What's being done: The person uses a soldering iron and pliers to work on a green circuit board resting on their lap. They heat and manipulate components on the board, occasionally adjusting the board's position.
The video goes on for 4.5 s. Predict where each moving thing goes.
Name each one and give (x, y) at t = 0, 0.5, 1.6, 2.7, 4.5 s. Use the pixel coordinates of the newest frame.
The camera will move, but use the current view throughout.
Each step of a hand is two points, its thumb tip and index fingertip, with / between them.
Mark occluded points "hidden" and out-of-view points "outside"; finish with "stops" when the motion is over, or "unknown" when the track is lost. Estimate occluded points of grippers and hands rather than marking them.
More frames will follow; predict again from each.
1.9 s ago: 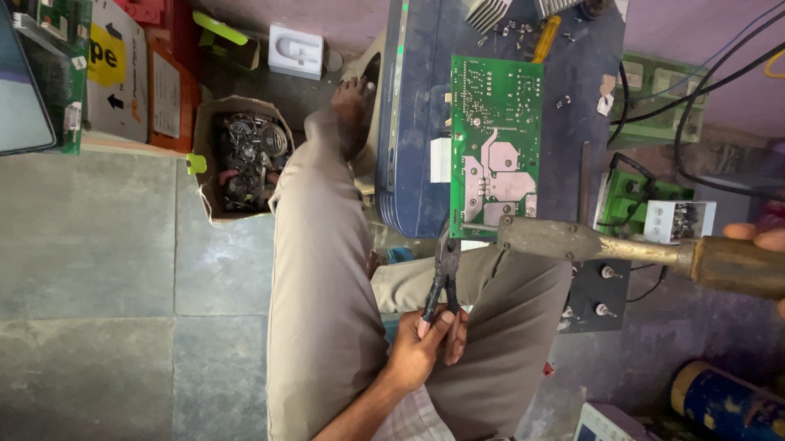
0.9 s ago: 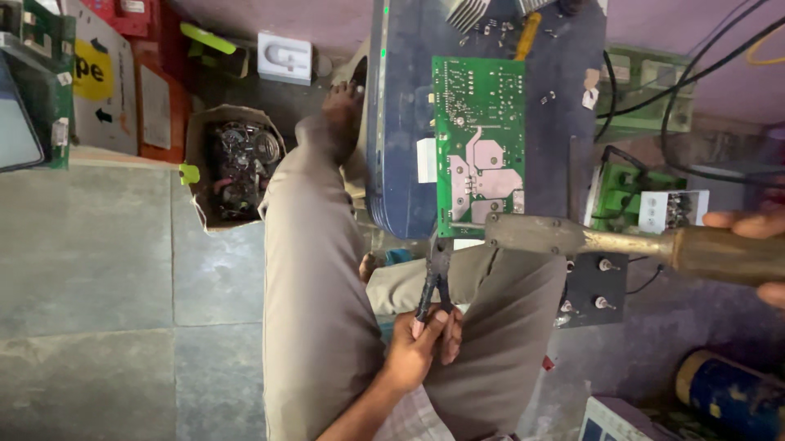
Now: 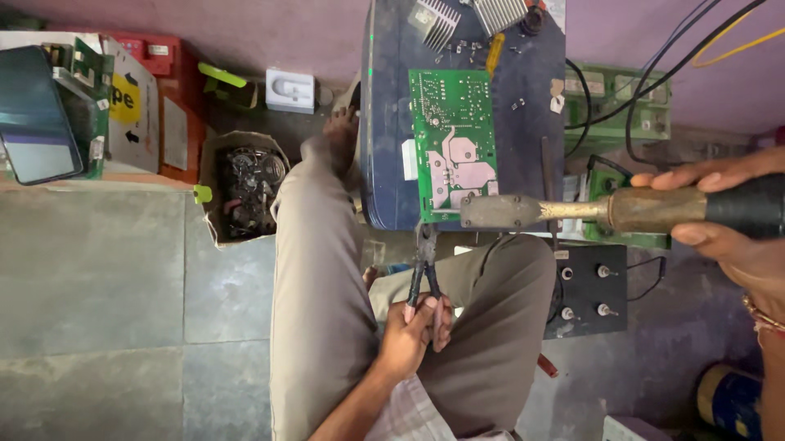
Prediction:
left hand: (432, 299)/(447, 307) (432, 300)/(447, 308) (432, 302)/(447, 309) (431, 303)/(446, 311) (370, 225)/(376, 220)
right hand: (678, 220)/(701, 186) (677, 225)/(698, 188) (679, 232)/(699, 198) (679, 238)/(697, 206) unknown

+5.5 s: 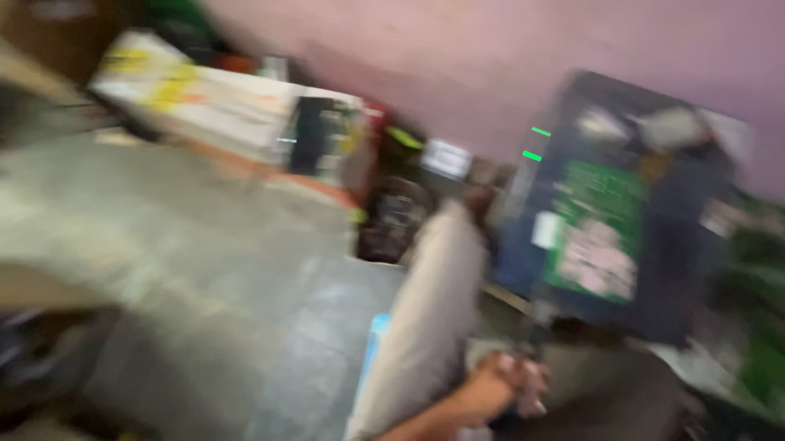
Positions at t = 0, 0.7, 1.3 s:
left hand: (542, 339)/(549, 340) (544, 373)/(553, 385) (540, 369)/(551, 384)
right hand: outside/(777, 407) outside outside

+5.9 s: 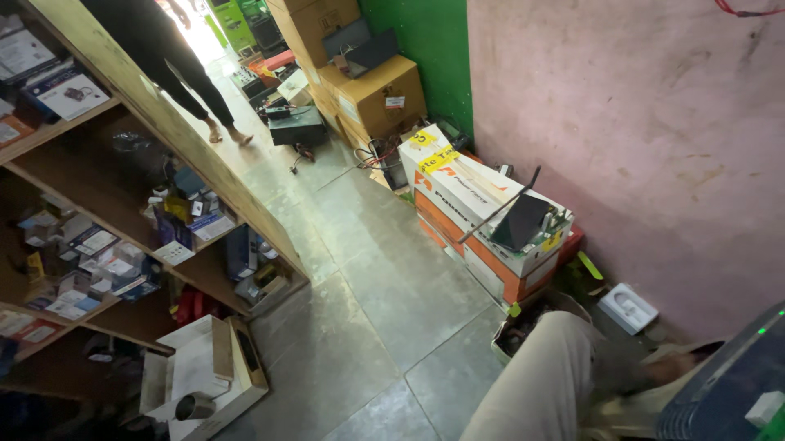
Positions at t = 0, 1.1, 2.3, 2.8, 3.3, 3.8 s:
pliers with pink and black handles: hidden outside (613, 431) (609, 429) (621, 426) (636, 425)
right hand: (736, 421)/(711, 407) outside outside outside outside outside

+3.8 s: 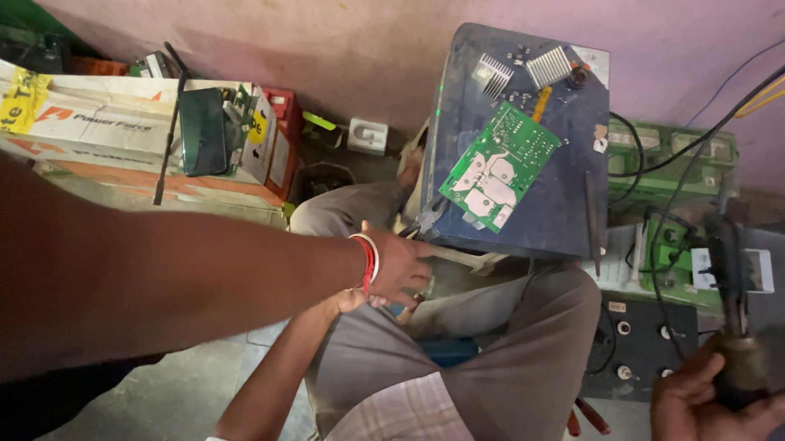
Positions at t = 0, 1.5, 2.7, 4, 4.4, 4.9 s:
large soldering iron: (735, 312) (657, 254) (595, 214) (584, 213) (582, 215) (575, 217)
left hand: (358, 222)/(413, 249) (498, 229)/(496, 242) (508, 238)/(513, 240) stops
right hand: outside/(744, 343) (755, 309)/(772, 299) (644, 232)/(678, 226) (628, 229)/(666, 221) (624, 234)/(662, 218) (615, 239)/(655, 218)

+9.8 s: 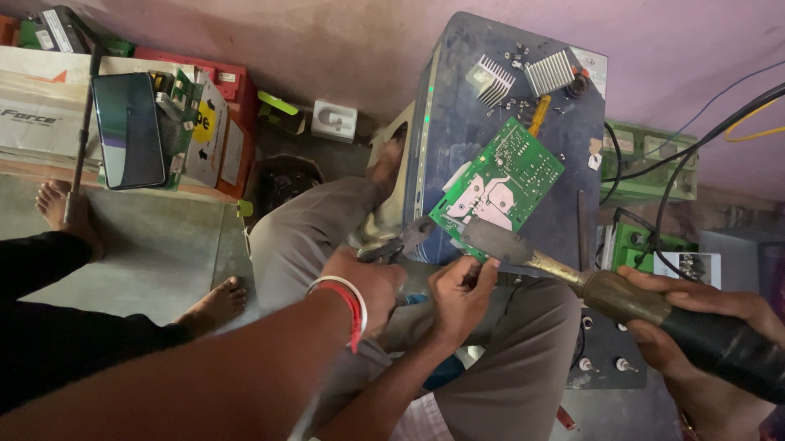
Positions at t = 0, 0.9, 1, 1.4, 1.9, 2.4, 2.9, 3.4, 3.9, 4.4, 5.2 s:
large soldering iron: (581, 283) (585, 283) (583, 282) (584, 282) (586, 283) (586, 281) (586, 282) (582, 284) (586, 281) (590, 276) (606, 272)
right hand: (633, 315)/(675, 295) (637, 314)/(678, 296) (636, 315)/(678, 295) (637, 313)/(680, 295) (638, 312)/(681, 295) (640, 312)/(686, 295) (638, 315)/(683, 292) (634, 320)/(679, 294) (640, 313)/(690, 286) (649, 304)/(692, 284) (682, 305)/(714, 294)

